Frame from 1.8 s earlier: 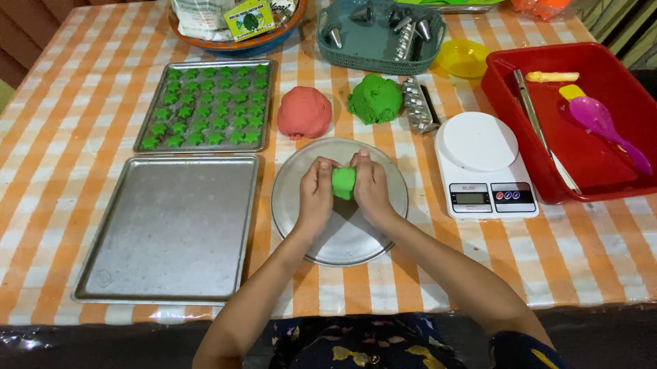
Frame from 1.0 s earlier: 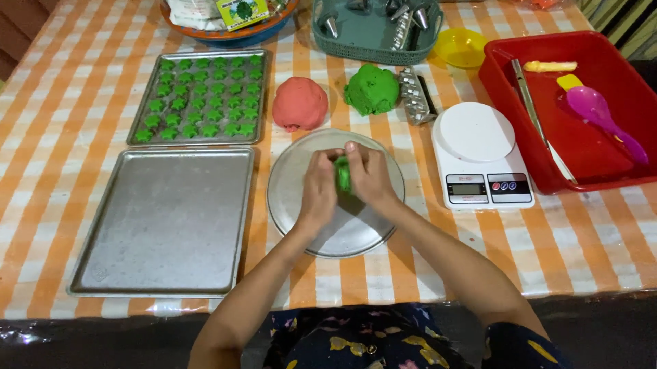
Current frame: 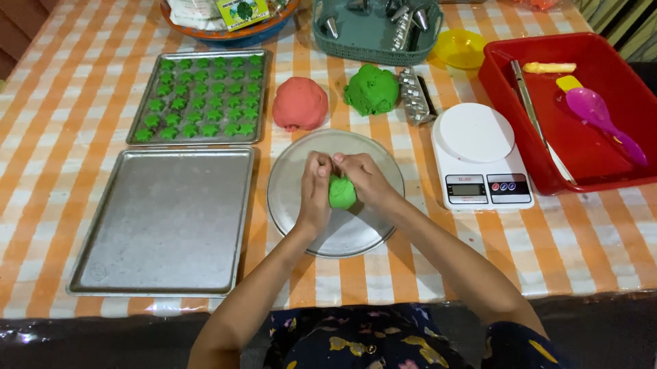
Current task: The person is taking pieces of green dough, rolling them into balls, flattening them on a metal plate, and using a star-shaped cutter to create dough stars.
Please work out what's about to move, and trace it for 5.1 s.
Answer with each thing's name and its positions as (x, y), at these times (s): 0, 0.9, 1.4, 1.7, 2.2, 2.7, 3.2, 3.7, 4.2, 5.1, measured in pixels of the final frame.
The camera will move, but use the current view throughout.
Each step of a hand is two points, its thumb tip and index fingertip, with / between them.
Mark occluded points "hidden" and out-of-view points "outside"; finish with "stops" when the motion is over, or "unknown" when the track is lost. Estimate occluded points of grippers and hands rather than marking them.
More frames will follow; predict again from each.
small green dough ball: (342, 192) (349, 165) (349, 178) (343, 189) (340, 183) (354, 176) (355, 184) (346, 174) (354, 185) (342, 188)
left hand: (320, 164)/(333, 170) (357, 168)/(347, 174) (338, 165)/(338, 188) (326, 162)/(332, 188) (324, 154)/(326, 160) (372, 188)/(343, 175) (355, 170)/(346, 179) (321, 149)/(324, 154) (380, 187)/(365, 160) (358, 178)/(351, 168)
right hand: (339, 151)/(349, 182) (370, 124)/(349, 156) (365, 135)/(353, 162) (345, 145)/(353, 179) (334, 149)/(327, 159) (370, 132)/(357, 160) (362, 131)/(358, 164) (353, 131)/(337, 155) (374, 130)/(350, 150) (527, 98)/(537, 108)

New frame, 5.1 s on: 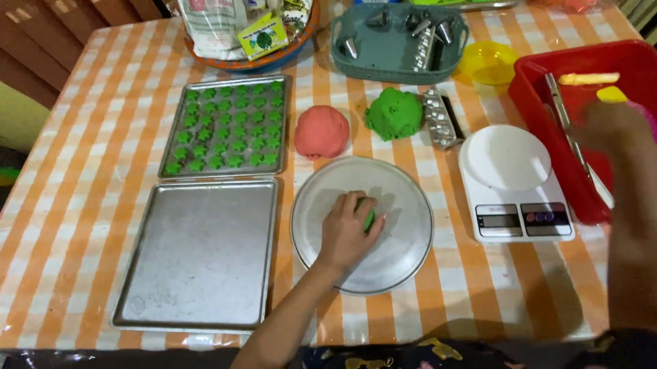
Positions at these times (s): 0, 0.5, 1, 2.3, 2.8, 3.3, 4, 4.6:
white plastic spatula: (577, 152) (575, 149) (568, 156) (391, 120) (383, 124) (390, 113) (382, 119) (389, 127)
left hand: (381, 215)/(373, 204) (391, 243)/(380, 209) (391, 245)/(384, 215) (374, 140)/(366, 119) (369, 134)/(366, 129) stops
right hand: (564, 123)/(576, 133) (587, 158)/(575, 157) (583, 168)/(572, 159) (416, 148)/(418, 151) (407, 151)/(408, 153) (418, 145)/(417, 150) (404, 152)/(404, 142) (408, 156)/(409, 149)

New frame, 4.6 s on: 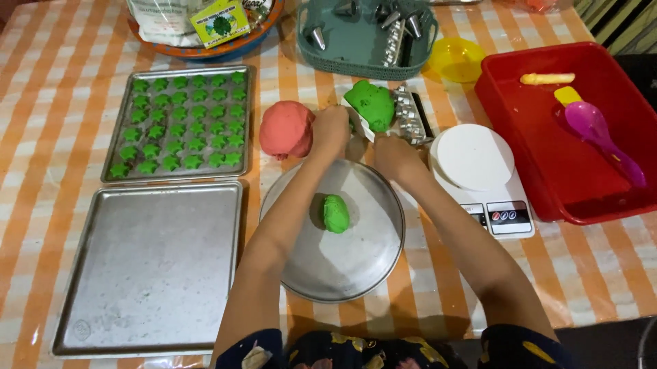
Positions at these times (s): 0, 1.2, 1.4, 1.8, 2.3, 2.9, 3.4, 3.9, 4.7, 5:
small green dough ball: (336, 213) hidden hidden (319, 201) (354, 202) (366, 207) (370, 220) (308, 196) (291, 188) (316, 199)
white plastic spatula: (363, 125) (544, 150) (532, 149) stops
left hand: (341, 128)/(341, 126) (375, 218)/(356, 209) (365, 195)/(347, 222) (311, 173)/(318, 173) (330, 178)/(332, 200) (359, 196)/(362, 171) (386, 221)/(380, 177) (269, 164)/(292, 174) (267, 161)/(271, 168) (303, 163)/(316, 168)
right hand: (383, 154)/(384, 146) (562, 154)/(561, 164) (510, 144)/(510, 139) (318, 202)/(310, 176) (364, 177)/(345, 174) (361, 173)/(350, 185) (380, 170)/(361, 194) (333, 206)/(325, 174) (323, 224)/(314, 222) (324, 215)/(325, 212)

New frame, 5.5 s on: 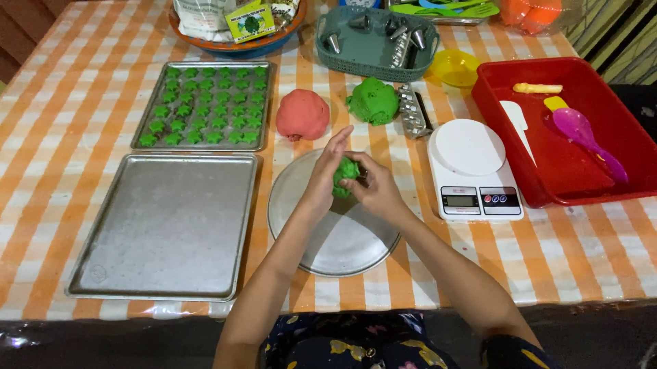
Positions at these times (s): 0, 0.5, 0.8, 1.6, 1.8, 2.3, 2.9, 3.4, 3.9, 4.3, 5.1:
small green dough ball: (345, 176) (349, 160) (351, 161) (349, 162) (344, 174) (336, 178) (353, 171) (341, 165) (338, 174) (340, 187) (346, 163)
left hand: (344, 144)/(352, 126) (349, 157)/(353, 133) (344, 155)/(354, 133) (343, 150)/(346, 156) (323, 139)/(337, 165) (327, 142)/(331, 165) (346, 152)/(361, 143) (321, 144)/(338, 149) (316, 140)/(329, 165) (342, 150)/(354, 135) (328, 144)/(337, 157)
right hand: (342, 180)/(342, 157) (351, 174)/(348, 142) (351, 168)/(350, 149) (351, 172)/(354, 165) (344, 176)/(342, 178) (343, 179)/(349, 167) (340, 187)/(343, 155) (339, 183)/(352, 146) (346, 176)/(341, 164) (349, 193)/(344, 165) (348, 169)/(357, 141)

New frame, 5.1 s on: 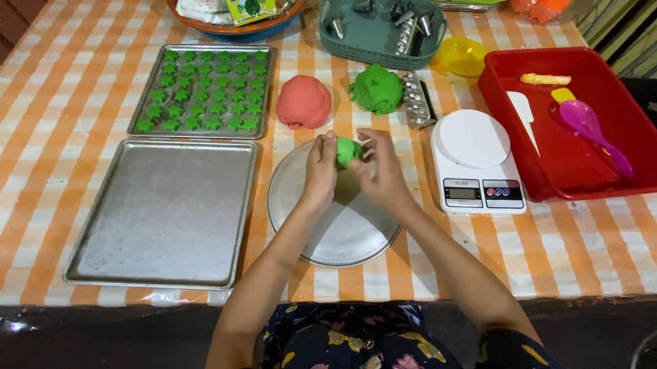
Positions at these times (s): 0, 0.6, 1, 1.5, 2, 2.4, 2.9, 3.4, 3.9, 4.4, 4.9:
small green dough ball: (347, 153) (358, 179) (355, 179) (369, 182) (371, 175) (345, 173) (349, 172) (352, 172) (349, 167) (356, 167) (344, 175)
left hand: (329, 133)/(338, 146) (344, 144)/(362, 142) (336, 134)/(325, 109) (401, 183)/(393, 143) (391, 177)/(384, 164) (342, 137)/(348, 148) (313, 133)/(317, 113) (352, 148)/(358, 149) (335, 132)/(334, 109) (372, 160)/(365, 130) (334, 136)/(347, 141)
right hand: (350, 158)/(359, 130) (362, 153)/(366, 178) (355, 161)/(339, 162) (389, 136)/(369, 142) (411, 133)/(391, 111) (344, 165)/(344, 131) (335, 135)/(327, 167) (379, 120)/(370, 126) (358, 128)/(334, 129) (369, 122)/(351, 154) (359, 129)/(341, 114)

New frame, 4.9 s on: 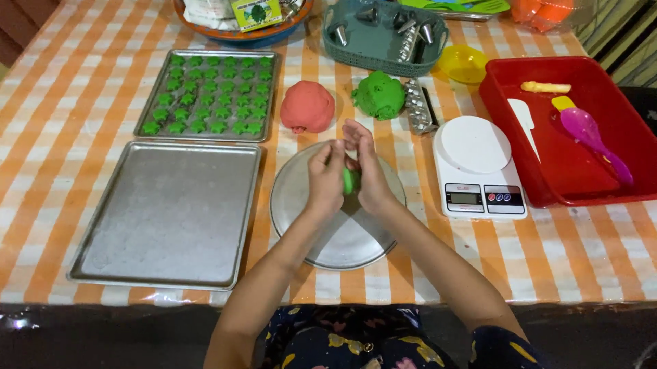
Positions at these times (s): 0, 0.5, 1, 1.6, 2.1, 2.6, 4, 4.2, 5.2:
small green dough ball: (348, 180) (336, 178) (357, 165) (342, 193) (354, 171) (346, 176) (366, 188) (346, 172) (334, 188)
left hand: (339, 142)/(352, 147) (296, 133)/(312, 119) (368, 157)/(361, 133) (335, 165)/(342, 152) (326, 141)/(326, 123) (340, 243)/(306, 200) (336, 241)/(307, 192) (337, 241)/(306, 192) (336, 242)/(305, 199)
right hand: (364, 136)/(346, 121) (326, 167)/(317, 158) (375, 137)/(368, 135) (322, 190)/(313, 158) (363, 137)/(344, 159) (308, 147)/(311, 128) (364, 173)/(359, 150) (314, 148)/(317, 116) (281, 180)/(278, 145)

